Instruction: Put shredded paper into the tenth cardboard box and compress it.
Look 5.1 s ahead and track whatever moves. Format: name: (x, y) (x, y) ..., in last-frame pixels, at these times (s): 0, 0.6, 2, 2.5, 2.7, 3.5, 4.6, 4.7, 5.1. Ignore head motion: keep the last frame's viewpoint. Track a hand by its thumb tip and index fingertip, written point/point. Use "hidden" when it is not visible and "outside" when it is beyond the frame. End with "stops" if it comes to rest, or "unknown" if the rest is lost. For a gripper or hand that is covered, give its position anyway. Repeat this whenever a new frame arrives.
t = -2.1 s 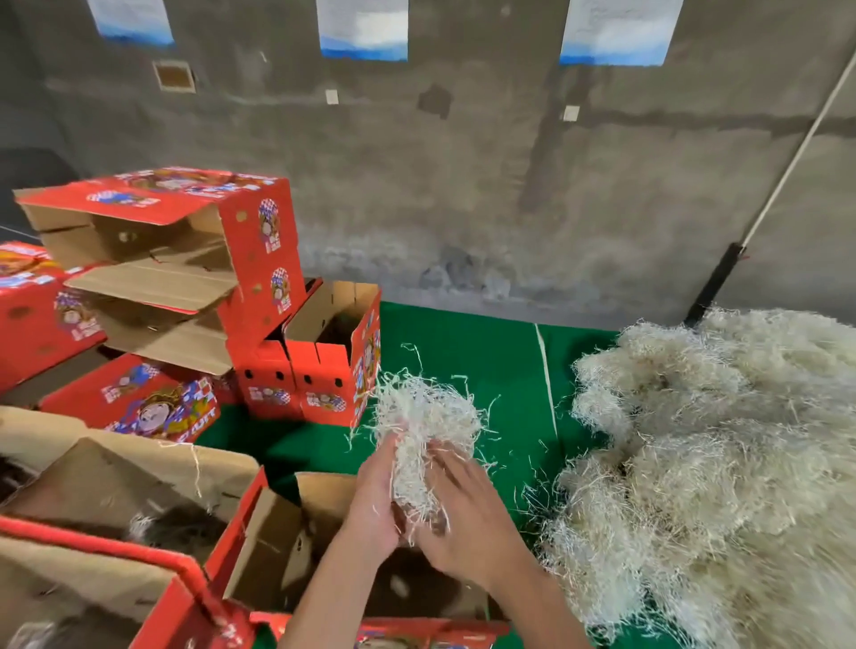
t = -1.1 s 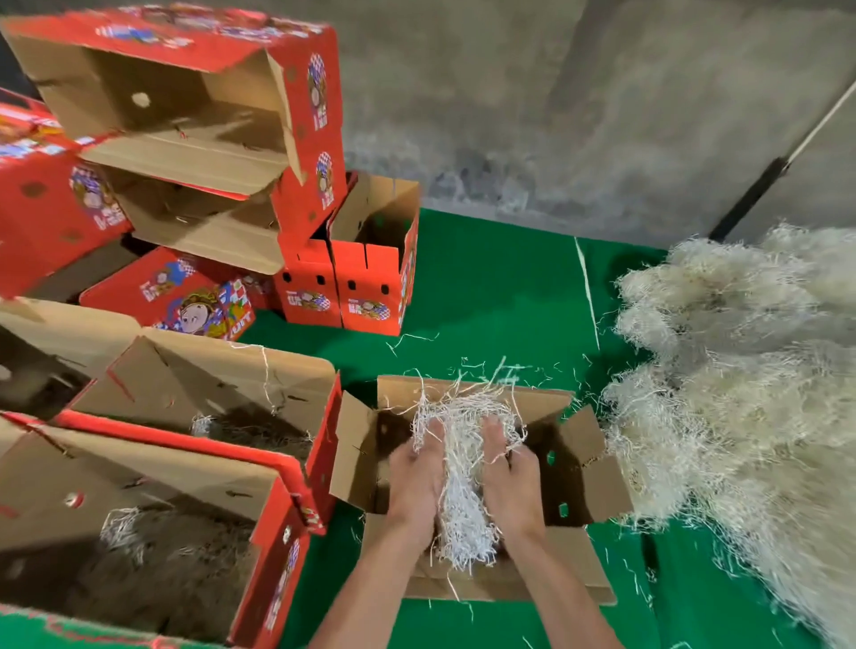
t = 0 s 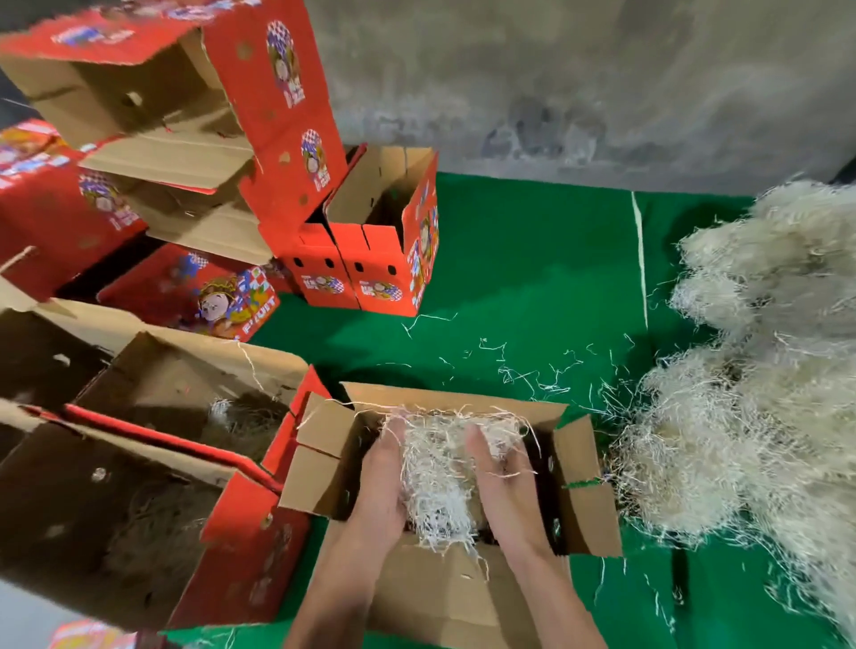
bunch of shredded paper: (441, 471) (439, 472) (456, 442) (436, 440) (437, 445) (437, 440) (450, 452) (459, 452) (447, 450)
left hand: (397, 419)/(412, 430) (380, 414)/(384, 463) (382, 401)/(396, 411) (412, 415)/(418, 429) (367, 416)/(355, 424) (368, 401)/(348, 413) (396, 380)/(393, 372) (418, 409)/(423, 389) (437, 427)/(433, 406)
right hand: (471, 430)/(489, 431) (506, 439)/(501, 464) (533, 429)/(540, 411) (467, 418)/(474, 451) (498, 412)/(505, 451) (528, 412)/(538, 416) (535, 386)/(513, 415) (521, 382)/(488, 402) (472, 396)/(459, 405)

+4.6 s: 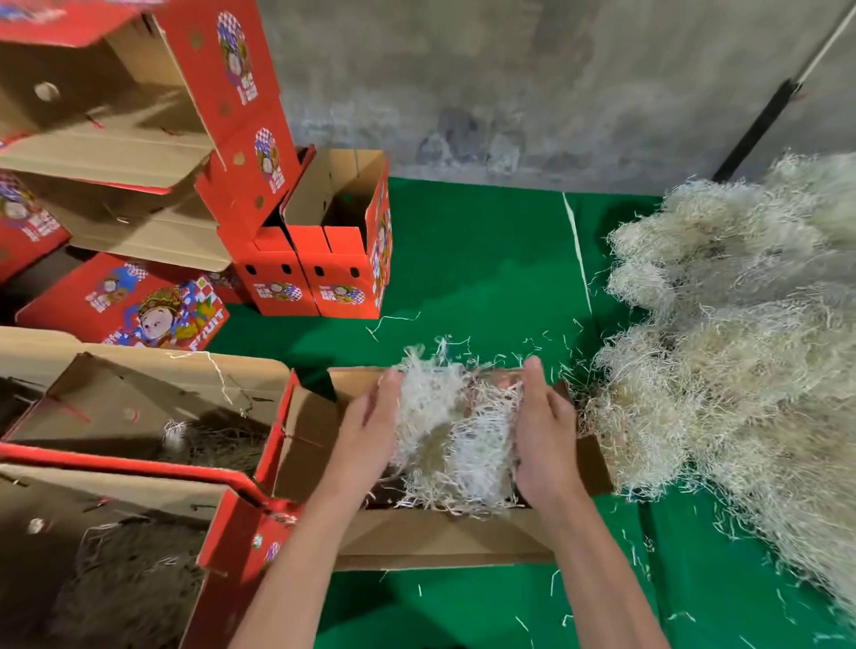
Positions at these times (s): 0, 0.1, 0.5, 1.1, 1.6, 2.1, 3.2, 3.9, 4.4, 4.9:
bunch of shredded paper: (455, 435) (463, 434) (454, 432) (442, 435) (443, 446) (445, 455) (444, 430) (439, 442) (440, 451) (436, 462)
left hand: (398, 369)/(383, 367) (424, 396)/(418, 379) (444, 411)/(430, 395) (387, 370)/(374, 386) (328, 371)/(326, 396) (434, 385)/(411, 421) (396, 381)/(416, 407) (391, 384)/(370, 407) (378, 401)/(361, 421) (375, 441)/(351, 433)
right hand: (532, 361)/(509, 393) (516, 360)/(481, 385) (477, 376)/(459, 389) (498, 374)/(485, 430) (551, 367)/(535, 387) (470, 376)/(474, 422) (480, 404)/(473, 391) (487, 397)/(496, 382) (499, 409)/(511, 395) (491, 430)/(519, 427)

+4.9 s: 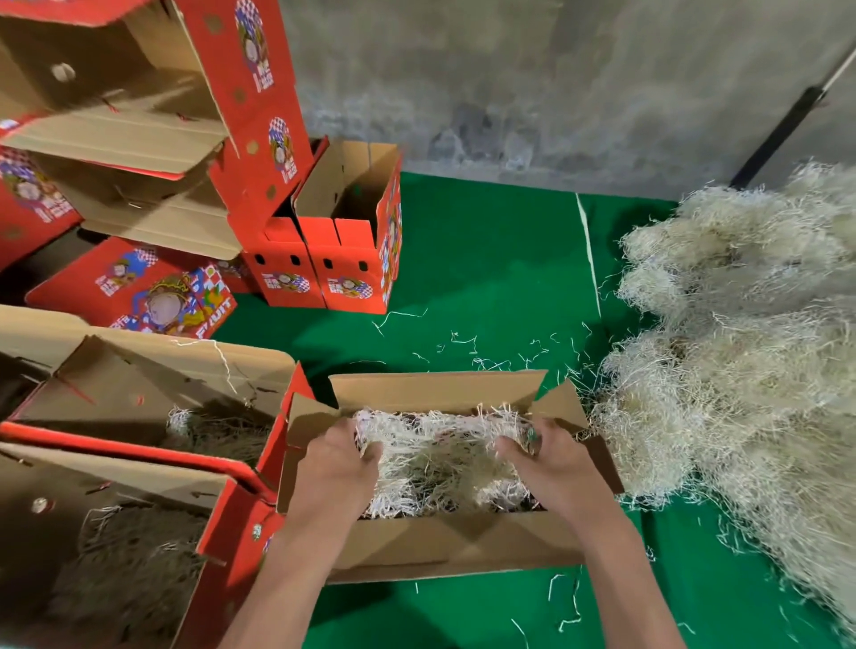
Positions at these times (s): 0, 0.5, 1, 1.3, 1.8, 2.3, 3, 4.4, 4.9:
bunch of shredded paper: (439, 462) (439, 484) (438, 486) (440, 497) stops
left hand: (378, 438)/(354, 428) (417, 464)/(418, 449) (406, 502)/(405, 488) (409, 496)/(407, 482) (393, 482)/(392, 458) (414, 518)/(406, 509) (387, 471)/(393, 460) (392, 507)/(385, 500) (390, 474)/(399, 457)
right hand: (496, 431)/(524, 430) (472, 479)/(464, 456) (466, 463)/(461, 459) (467, 471)/(464, 461) (487, 495)/(476, 451) (464, 512)/(469, 502) (487, 466)/(463, 449) (486, 516)/(493, 509) (489, 473)/(479, 466)

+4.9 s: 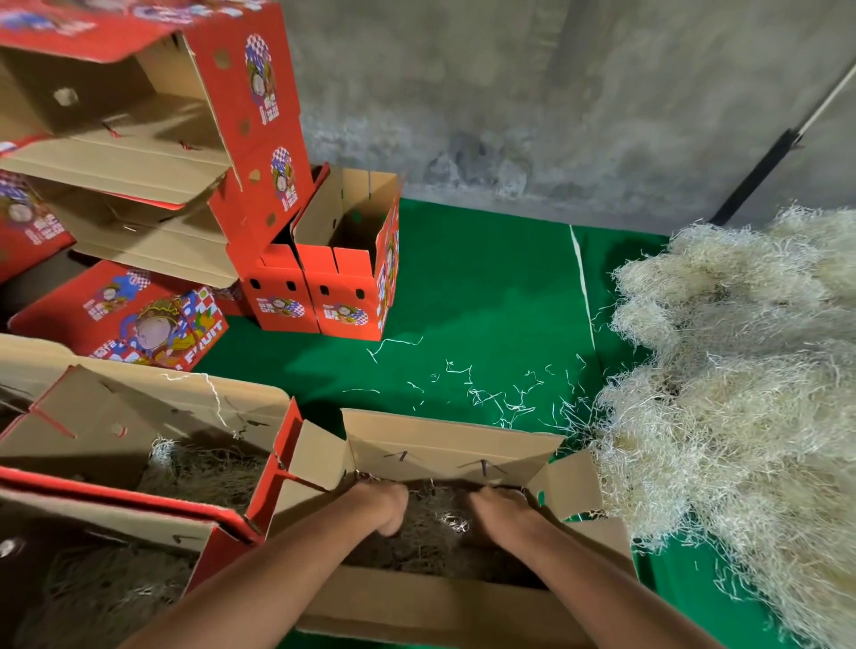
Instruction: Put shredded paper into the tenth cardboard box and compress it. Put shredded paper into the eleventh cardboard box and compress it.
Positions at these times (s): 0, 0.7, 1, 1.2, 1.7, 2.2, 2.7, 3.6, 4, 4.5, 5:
bunch of shredded paper: (435, 531) (201, 363) stops
red cardboard fruit box: (448, 529) (465, 433) (469, 413) (463, 410) (405, 365) (276, 348) (189, 330) (208, 337) (201, 343) (194, 338) (194, 338)
red cardboard fruit box: (348, 253) (348, 253) (348, 253) (348, 253) (348, 253) (348, 253) (348, 253) (348, 253) (348, 253) (347, 245) (371, 256)
left hand: (382, 513)/(391, 494) (438, 377)/(441, 373) (429, 372)/(435, 339) (407, 371)/(426, 333) (418, 336)/(434, 306) (373, 323)/(380, 292) (305, 300)/(318, 295) (334, 315)/(338, 318) (343, 326)/(350, 333) (345, 260)/(361, 245) (360, 270)/(379, 261)
right hand: (485, 513)/(473, 505) (501, 383)/(498, 380) (543, 366)/(550, 334) (559, 376)/(590, 354) (497, 339)/(515, 336) (394, 328)/(397, 317) (321, 315)/(316, 321) (333, 355)/(324, 359) (331, 357)/(319, 372) (363, 261)/(360, 253) (406, 251)/(404, 249)

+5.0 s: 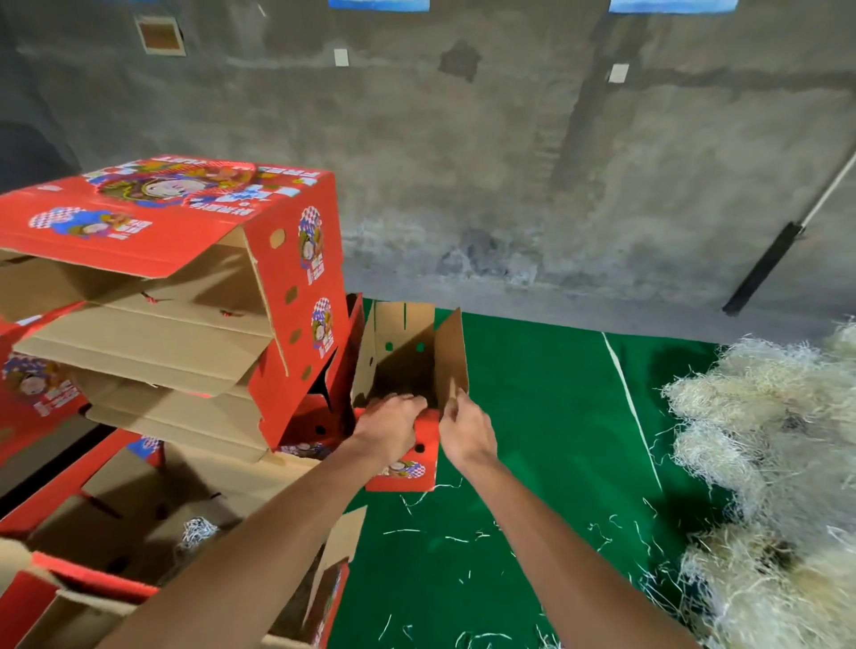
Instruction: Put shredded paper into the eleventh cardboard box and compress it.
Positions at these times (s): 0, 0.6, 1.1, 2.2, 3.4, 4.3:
red cardboard fruit box: (408, 395) (528, 561) (566, 590) outside outside outside
left hand: (401, 423)/(421, 409) outside/(585, 635) outside outside outside (769, 643)/(742, 644)
right hand: (454, 402)/(449, 395) (613, 544)/(618, 554) (627, 538)/(659, 522) outside outside outside

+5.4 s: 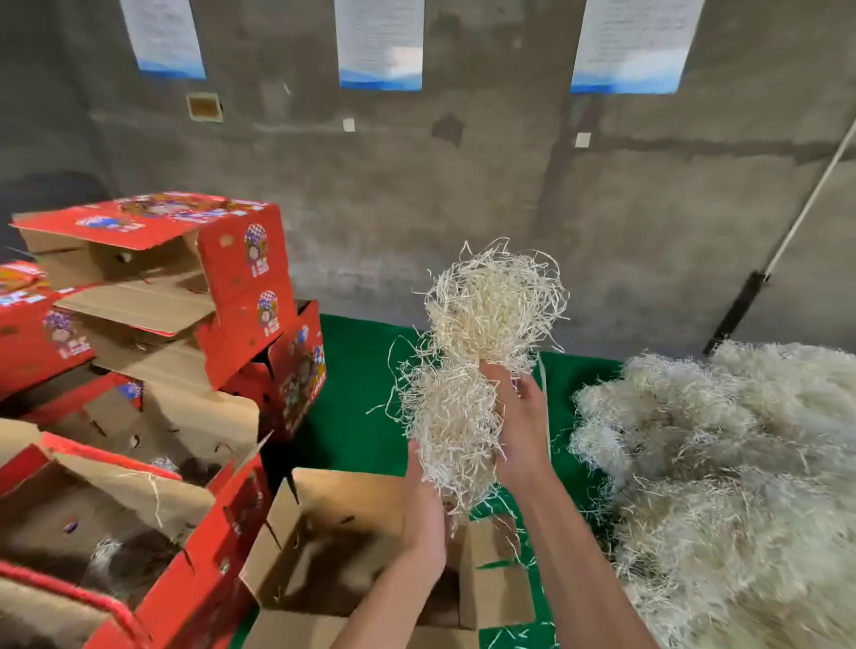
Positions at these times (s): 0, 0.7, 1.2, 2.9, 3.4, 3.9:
bunch of shredded paper: (475, 368) (339, 514) (360, 538) (367, 539) (378, 545) (370, 538)
left hand: (420, 459)/(433, 449) (343, 497)/(342, 497) (348, 508)/(366, 522) (315, 498)/(329, 502) (323, 526)/(323, 519) (294, 491)/(299, 500)
right hand: (478, 365)/(498, 360) (372, 494)/(369, 498) (386, 496)/(406, 494) (442, 491)/(440, 537) (460, 526)/(445, 541) (472, 493)/(473, 536)

